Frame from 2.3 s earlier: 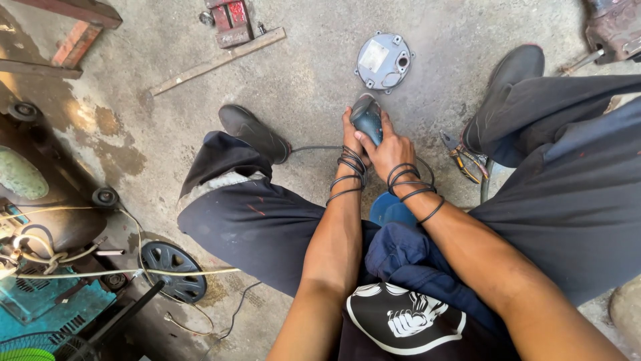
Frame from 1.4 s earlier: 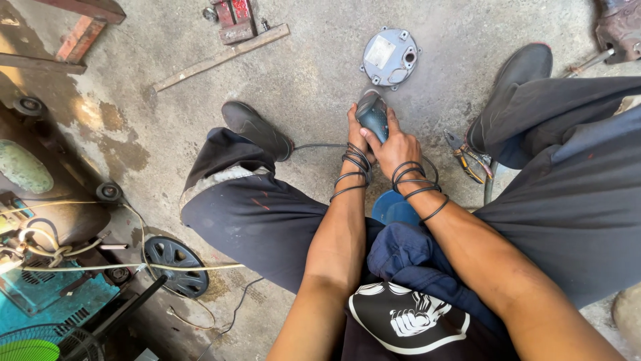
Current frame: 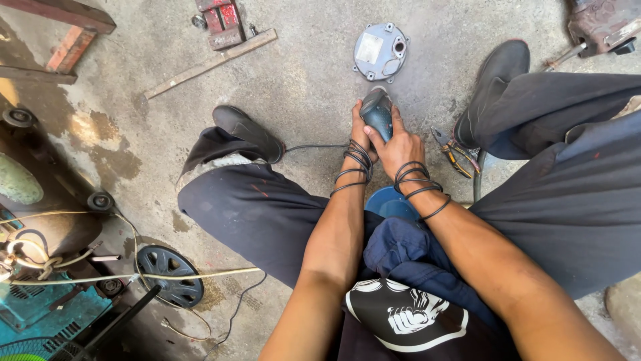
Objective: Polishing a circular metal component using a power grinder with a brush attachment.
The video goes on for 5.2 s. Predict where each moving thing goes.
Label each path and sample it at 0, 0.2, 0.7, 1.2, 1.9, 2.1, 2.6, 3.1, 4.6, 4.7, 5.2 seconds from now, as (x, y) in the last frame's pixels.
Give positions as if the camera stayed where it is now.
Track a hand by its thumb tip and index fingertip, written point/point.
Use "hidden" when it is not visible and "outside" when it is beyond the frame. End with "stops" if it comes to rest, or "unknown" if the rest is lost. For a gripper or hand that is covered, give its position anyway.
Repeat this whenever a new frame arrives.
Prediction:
teal power drill with wire brush: (377, 112) (378, 111) (382, 110) (380, 113) (382, 112) (387, 113) (420, 106) (389, 114) (377, 114) (383, 112) (408, 100)
left hand: (356, 96)/(378, 112) (357, 96)/(379, 111) (362, 97)/(383, 109) (361, 102)/(384, 112) (363, 96)/(389, 107) (369, 93)/(394, 104) (419, 112)/(402, 113) (372, 107)/(381, 121) (361, 101)/(380, 111) (371, 99)/(389, 106) (417, 94)/(401, 108)
right hand: (367, 129)/(393, 109) (368, 129)/(394, 109) (371, 127)/(398, 108) (371, 131)/(397, 109) (369, 136)/(398, 108) (375, 146)/(406, 110) (413, 141)/(454, 127) (391, 142)/(417, 115) (377, 141)/(396, 112) (381, 140)/(403, 111) (408, 139)/(437, 121)

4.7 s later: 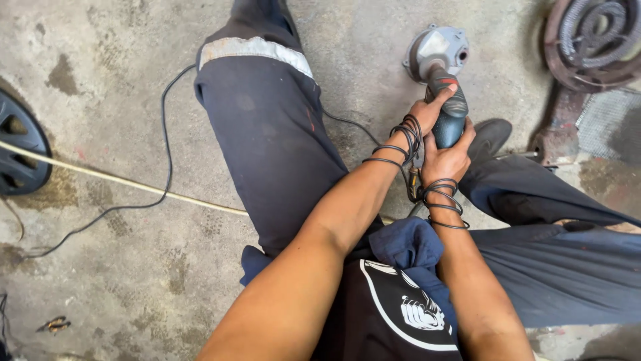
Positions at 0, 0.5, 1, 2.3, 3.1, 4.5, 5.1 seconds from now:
teal power drill with wire brush: (448, 105) (455, 110) (513, 86) (508, 68) (508, 56) (497, 74) (489, 62)
left hand: (463, 87)/(440, 105) (479, 110)/(437, 114) (525, 102)/(517, 104) (521, 86)/(510, 91) (519, 80)/(506, 79) (509, 92)/(494, 98) (501, 84)/(489, 87)
right hand: (428, 128)/(467, 115) (432, 142)/(459, 141) (496, 106)/(527, 102) (497, 88)/(528, 78) (496, 78)/(528, 66) (487, 91)/(521, 85) (481, 82)/(513, 71)

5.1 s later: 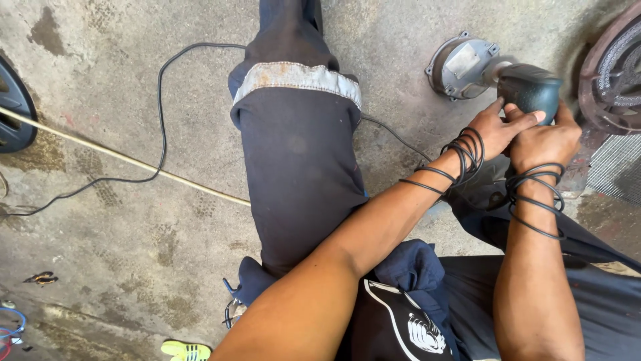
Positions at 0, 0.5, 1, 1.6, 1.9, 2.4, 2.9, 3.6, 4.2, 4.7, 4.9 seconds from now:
teal power drill with wire brush: (527, 89) (526, 121) (458, 112) (462, 83) (472, 61) (514, 23) (515, 104) (431, 140) (410, 145) (393, 146) (385, 150)
yellow-handled pliers: hidden hidden (419, 191) (419, 191) (419, 191) (419, 191) (419, 191) (419, 191) (423, 192) (404, 175) (402, 167)
left hand: (537, 121)/(519, 115) (528, 124)/(518, 145) (461, 101)/(445, 125) (479, 86)/(439, 94) (487, 62)/(446, 74) (528, 24)/(496, 46) (524, 107)/(494, 119) (429, 103)/(426, 109) (432, 108)/(411, 119) (405, 112)/(389, 119) (397, 122)/(384, 122)
right hand: (512, 109)/(550, 102) (515, 147)/(539, 142) (452, 129)/(483, 118) (458, 105)/(484, 93) (465, 88)/(494, 74) (501, 39)/(538, 32) (505, 115)/(530, 116) (431, 167)/(464, 145) (411, 174)/(426, 178) (400, 181)/(403, 185) (397, 173)/(403, 176)

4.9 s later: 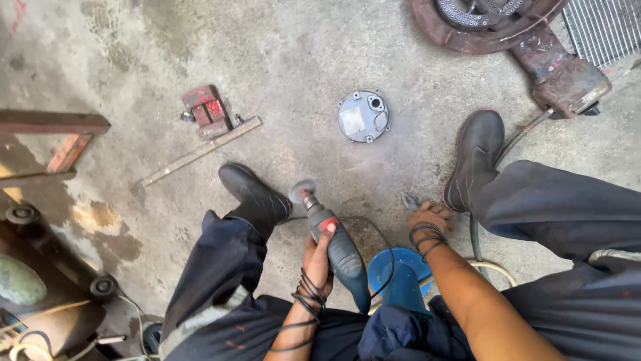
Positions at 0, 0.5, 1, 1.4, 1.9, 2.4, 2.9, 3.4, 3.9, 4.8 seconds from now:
teal power drill with wire brush: (340, 251) (333, 243) (330, 238) (327, 233) (326, 233) (327, 230) (332, 222) (385, 199) (387, 189) (377, 192)
round gray metal housing: (364, 116) (364, 116) (364, 116) (351, 117) (367, 105) (354, 144) stops
yellow-handled pliers: (419, 206) (422, 157) (384, 128) (373, 132) (378, 145) (385, 187) (406, 237) stops
left hand: (328, 230)/(331, 227) (322, 219)/(318, 225) (318, 221)/(314, 229) (322, 218)/(317, 225) (318, 216)/(313, 223) (320, 211)/(312, 218) (321, 212)/(313, 218) (368, 192)/(383, 185) (397, 200)/(397, 192) (384, 201)/(388, 192)
right hand: (419, 213)/(428, 211) (413, 161)/(419, 167) (386, 108)/(382, 127) (372, 110)/(373, 124) (374, 158)/(384, 159) (387, 202)/(399, 201) (386, 198)/(404, 202) (388, 230)/(414, 199) (401, 218)/(419, 189) (392, 223)/(407, 193)

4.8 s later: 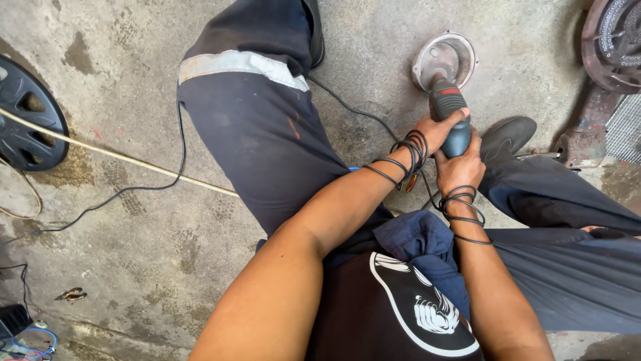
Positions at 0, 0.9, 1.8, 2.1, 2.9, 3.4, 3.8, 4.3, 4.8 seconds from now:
teal power drill with wire brush: (450, 110) (463, 112) (460, 80) (479, 72) (455, 75) (447, 68) (448, 61) (450, 72) (448, 55)
left hand: (476, 113)/(448, 120) (499, 114)/(463, 120) (455, 47)/(461, 78) (479, 60)/(485, 78) (481, 67)/(455, 83) (469, 57)/(450, 78) (474, 60)/(475, 64) (475, 73)/(470, 74) (473, 51)/(473, 51)
right hand: (435, 147)/(470, 129) (448, 146)/(483, 131) (459, 114)/(490, 80) (481, 96)/(510, 72) (467, 86)/(482, 69) (457, 80)/(472, 62) (465, 81)/(477, 53) (468, 94)/(479, 64) (469, 76)/(485, 49)

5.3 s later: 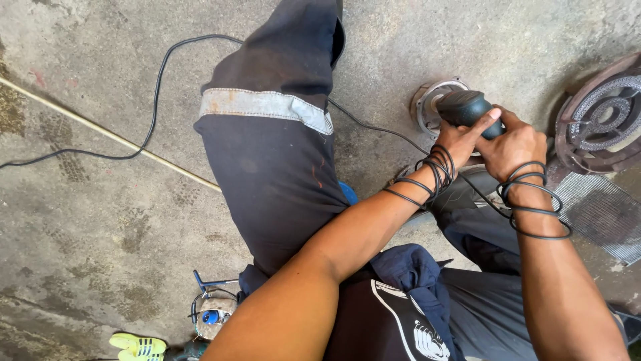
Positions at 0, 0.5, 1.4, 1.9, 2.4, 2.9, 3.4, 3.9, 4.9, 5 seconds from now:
teal power drill with wire brush: (467, 109) (467, 105) (474, 91) (466, 97) (471, 95) (481, 96) (510, 96) (485, 101) (477, 96) (477, 98)
left hand: (493, 116)/(487, 120) (498, 113)/(488, 115) (505, 95)/(492, 112) (483, 100)/(459, 110) (491, 96)/(468, 111) (509, 106)/(498, 111) (545, 132)/(484, 102) (518, 132)/(457, 107) (515, 119)/(458, 107) (516, 121)/(459, 108)
right hand: (474, 132)/(496, 115) (472, 130)/(499, 110) (478, 111)/(499, 99) (474, 115)/(490, 97) (479, 117)/(496, 96) (487, 118)/(505, 109) (518, 119)/(542, 108) (489, 123)/(520, 116) (483, 114)/(515, 108) (484, 118)/(515, 110)

